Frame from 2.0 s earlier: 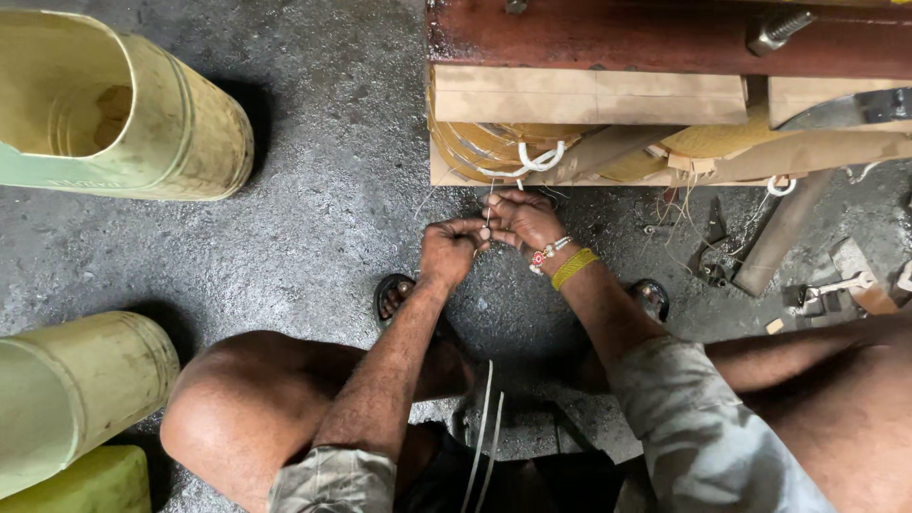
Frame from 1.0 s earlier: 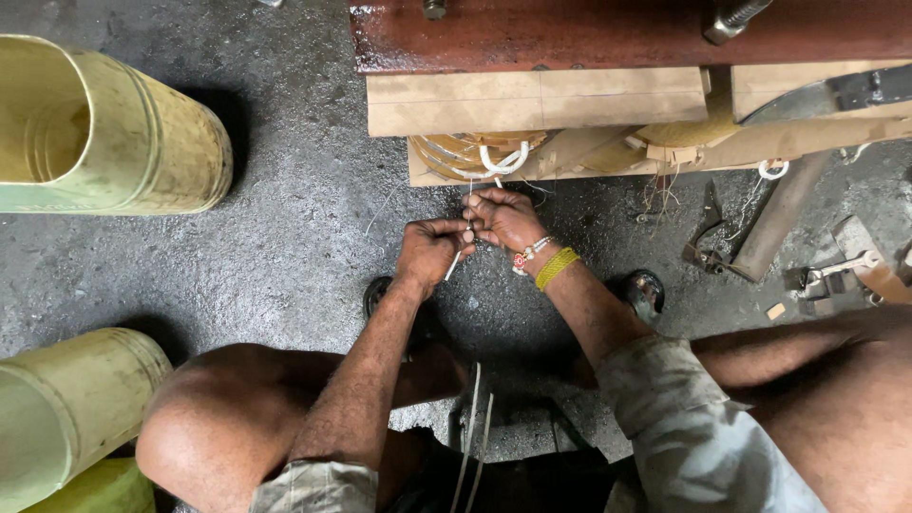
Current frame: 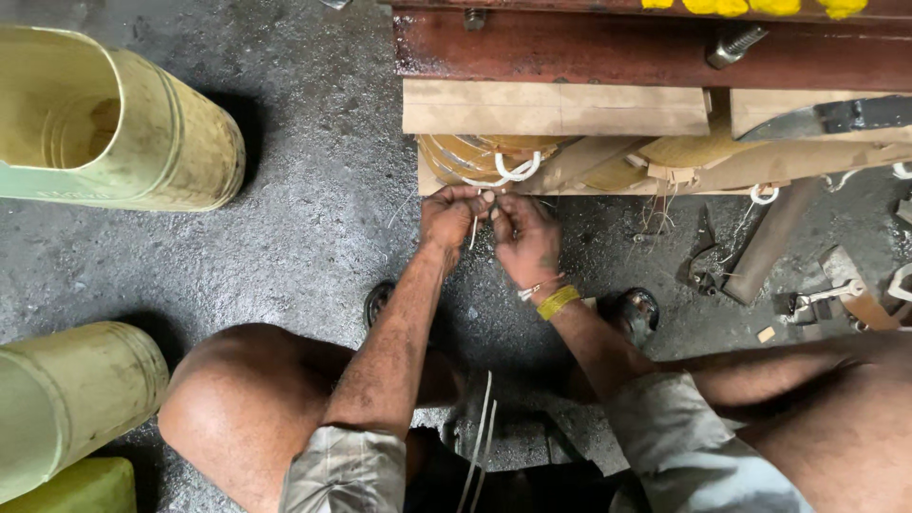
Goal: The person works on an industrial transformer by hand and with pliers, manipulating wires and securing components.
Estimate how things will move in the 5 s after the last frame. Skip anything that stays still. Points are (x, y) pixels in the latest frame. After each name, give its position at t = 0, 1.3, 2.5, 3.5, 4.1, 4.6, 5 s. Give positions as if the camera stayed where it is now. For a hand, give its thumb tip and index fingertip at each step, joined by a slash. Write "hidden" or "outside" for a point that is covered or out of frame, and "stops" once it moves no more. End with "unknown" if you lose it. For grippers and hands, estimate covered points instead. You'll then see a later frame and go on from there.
wire lead with white sleeve: (475, 231) (477, 217) (475, 225) (473, 221) (477, 210) (473, 206) (470, 199)
left hand: (485, 196)/(480, 192) (475, 207)/(482, 210) (481, 203)/(480, 210) (476, 200)/(478, 201) (475, 201)/(477, 201) (474, 212)/(479, 207) (469, 221)/(474, 203)
right hand: (501, 201)/(503, 191) (494, 189)/(510, 185) (469, 237)/(469, 237) (487, 233)/(487, 234) (499, 213)/(501, 212) (494, 203)/(493, 207) (494, 200)/(492, 205)

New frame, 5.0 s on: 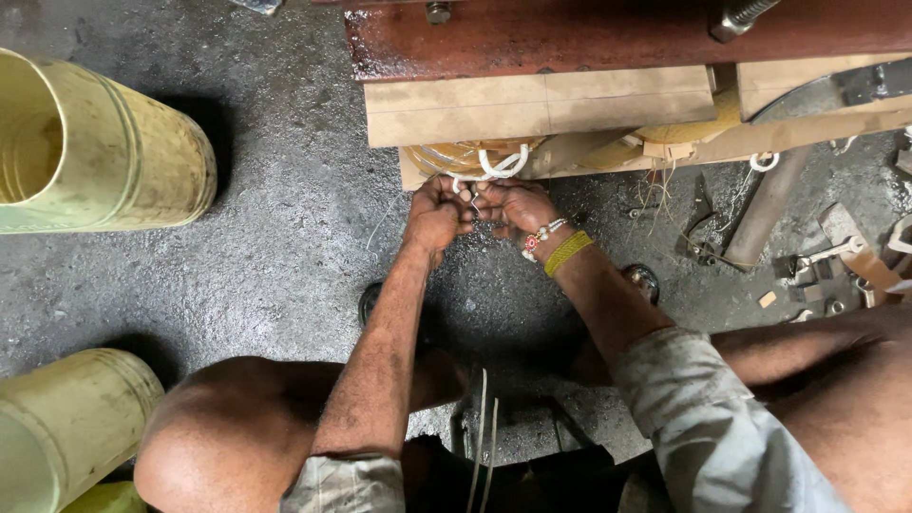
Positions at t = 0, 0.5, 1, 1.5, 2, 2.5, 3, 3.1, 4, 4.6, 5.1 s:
wire lead with white sleeve: (457, 187) (458, 185) (461, 185) (464, 184) (465, 185) (468, 189) (466, 188) (466, 186) (466, 187) (476, 192) (475, 194)
left hand: (459, 210)/(462, 190) (471, 192)/(469, 187) (468, 189)/(468, 186) (469, 186)/(469, 186) (471, 187)/(472, 185) (472, 193)/(470, 185) (471, 194)/(470, 188) (471, 198)/(469, 191) (472, 193)/(472, 190) stops
right hand: (482, 185)/(481, 190) (484, 187)/(483, 193) (492, 201)/(496, 191) (498, 206)/(489, 190) (474, 210)/(488, 195) (486, 202)/(490, 194) (490, 200)/(488, 190) (495, 198)/(489, 196) (497, 203)/(490, 200) (492, 203)/(492, 191) (500, 212)/(500, 201)

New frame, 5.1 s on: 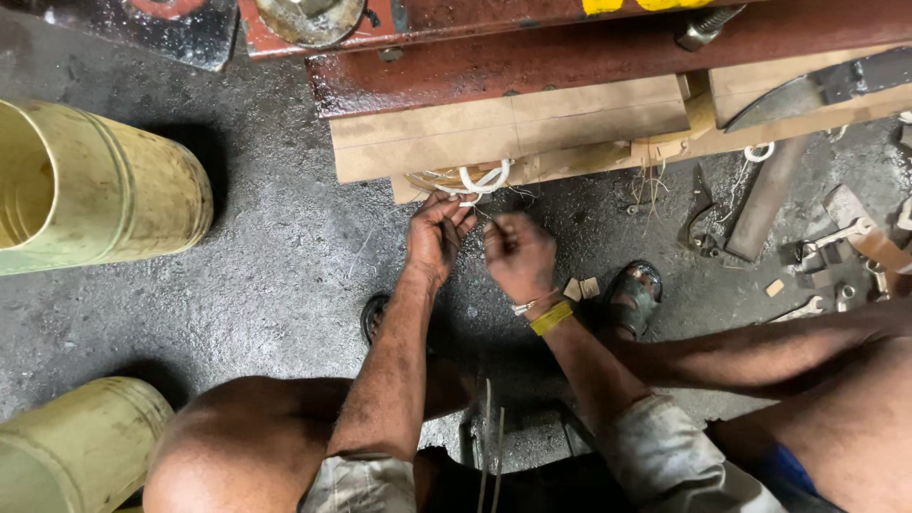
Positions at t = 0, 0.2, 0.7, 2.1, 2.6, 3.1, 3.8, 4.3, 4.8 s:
left hand: (454, 201)/(458, 193) (453, 201)/(457, 192) (451, 201)/(457, 190) (450, 206)/(456, 193) (451, 208)/(454, 196) (452, 208)/(458, 196) (451, 208)/(458, 198) (450, 208)/(456, 195) (435, 200)/(438, 185)
right hand: (491, 219)/(490, 207) (492, 213)/(492, 200) (486, 216)/(484, 198) (477, 221)/(479, 213) (477, 225)/(487, 211) (482, 222)/(468, 229) (480, 223)/(470, 227) (478, 221)/(473, 222) (489, 231)/(484, 229)

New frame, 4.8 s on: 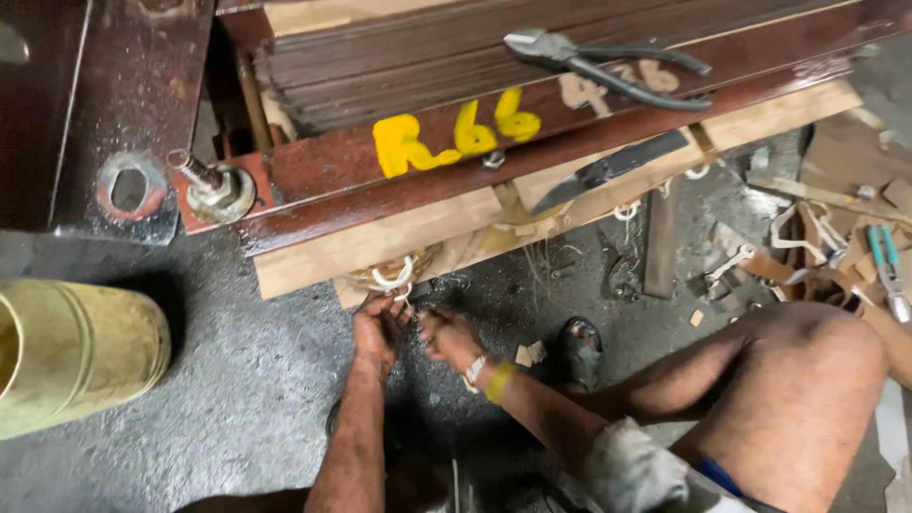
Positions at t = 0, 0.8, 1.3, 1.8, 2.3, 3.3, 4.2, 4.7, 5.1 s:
black-handled diagonal cutters: (598, 66) (593, 154) (461, 304) (457, 304) (449, 305) (527, 393) (530, 385) (739, 134) (838, 34)
wire lead with white sleeve: (400, 296) (389, 297) (392, 295) (392, 300) (391, 299) (387, 302) (392, 314) (403, 309) (403, 309)
left hand: (388, 296)/(389, 283) (408, 299)/(403, 289) (416, 307)/(416, 295) (416, 309)/(417, 300) (412, 309)/(414, 300) (398, 304)/(395, 290) (384, 307)/(387, 305) (412, 322)/(413, 319) (471, 335)/(471, 334)
right hand: (434, 315)/(430, 314) (579, 230)/(594, 220) (459, 344)/(476, 330) (447, 325)/(458, 311) (436, 323)/(452, 313) (528, 410)/(540, 401) (532, 407)/(541, 399) (708, 182)/(733, 179) (746, 121)/(776, 102)

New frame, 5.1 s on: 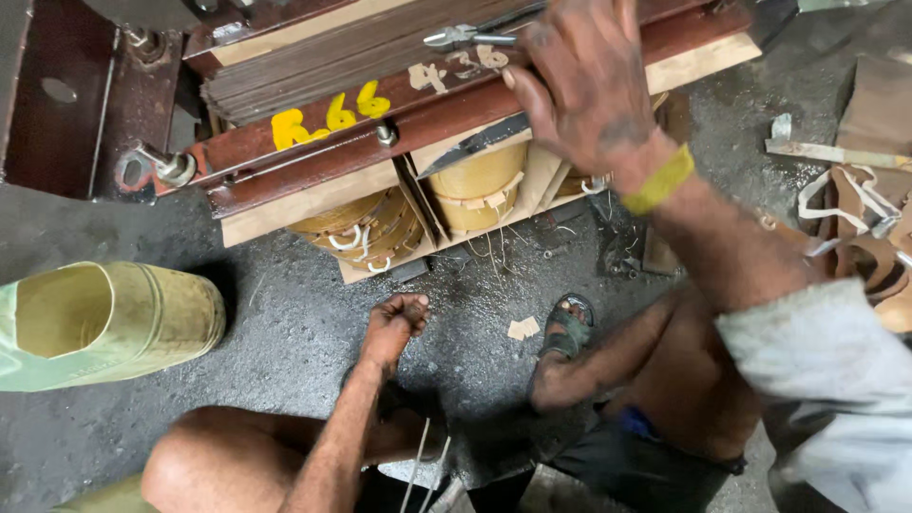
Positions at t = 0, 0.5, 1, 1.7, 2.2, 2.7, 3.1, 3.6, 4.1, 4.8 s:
knife with black taped handle: (477, 144) (477, 144) (454, 177) (508, 235) (471, 225) (443, 212) (434, 244) (432, 257) (429, 292) (424, 344)
long thin wire lead: (472, 249) (442, 247) (456, 280) (444, 276) (439, 278) (432, 289) (428, 300) (418, 261) (418, 280) (422, 289)
left hand: (424, 304)/(428, 304) (467, 249)/(470, 251) (447, 349)/(457, 348) (453, 336)/(468, 336) (421, 248)/(424, 238) (426, 228)/(434, 214) (427, 247)/(438, 230) (419, 288)/(432, 286) (416, 341)/(432, 345) (416, 342)/(429, 351)
right hand: (514, 99)/(528, 84) (512, 264)/(507, 256) (490, 208)/(488, 171) (524, 242)/(511, 204) (498, 242)/(480, 213) (474, 233)/(460, 210) (465, 233)/(448, 204) (459, 252)/(449, 232) (465, 287)/(446, 268) (465, 321)/(443, 299)

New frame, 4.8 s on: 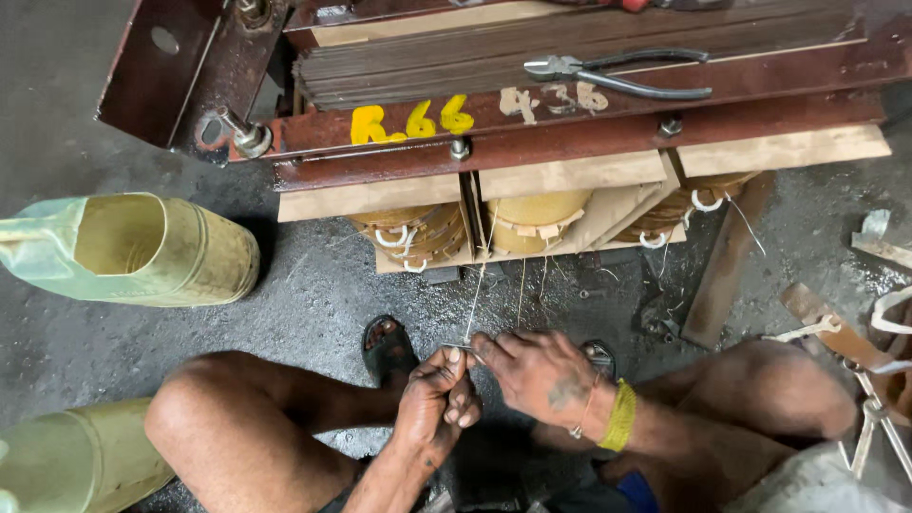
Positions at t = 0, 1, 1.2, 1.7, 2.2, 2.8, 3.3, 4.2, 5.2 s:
knife with black taped handle: (465, 348) (558, 307) (542, 288) (538, 294) (543, 256) (524, 244) (524, 246) (530, 253) (522, 253)
long thin wire lead: (475, 299) (492, 314) (492, 314) (501, 286) (514, 250) (516, 226) (515, 231) (531, 237) (513, 246)
left hand: (458, 346)/(470, 357) (462, 300)/(467, 291) (493, 259)/(506, 266) (418, 328)/(428, 315) (495, 218)/(508, 223) (496, 212)/(509, 214) (491, 207)/(503, 209) (489, 207)/(505, 207) (476, 209)/(487, 206)
right hand: (510, 333)/(492, 307) (588, 334)/(556, 317) (585, 307)/(561, 285) (526, 260)/(514, 244) (509, 262)/(499, 256) (508, 260)/(503, 256) (516, 258)/(516, 255) (517, 274)/(514, 267) (520, 263)/(522, 256)

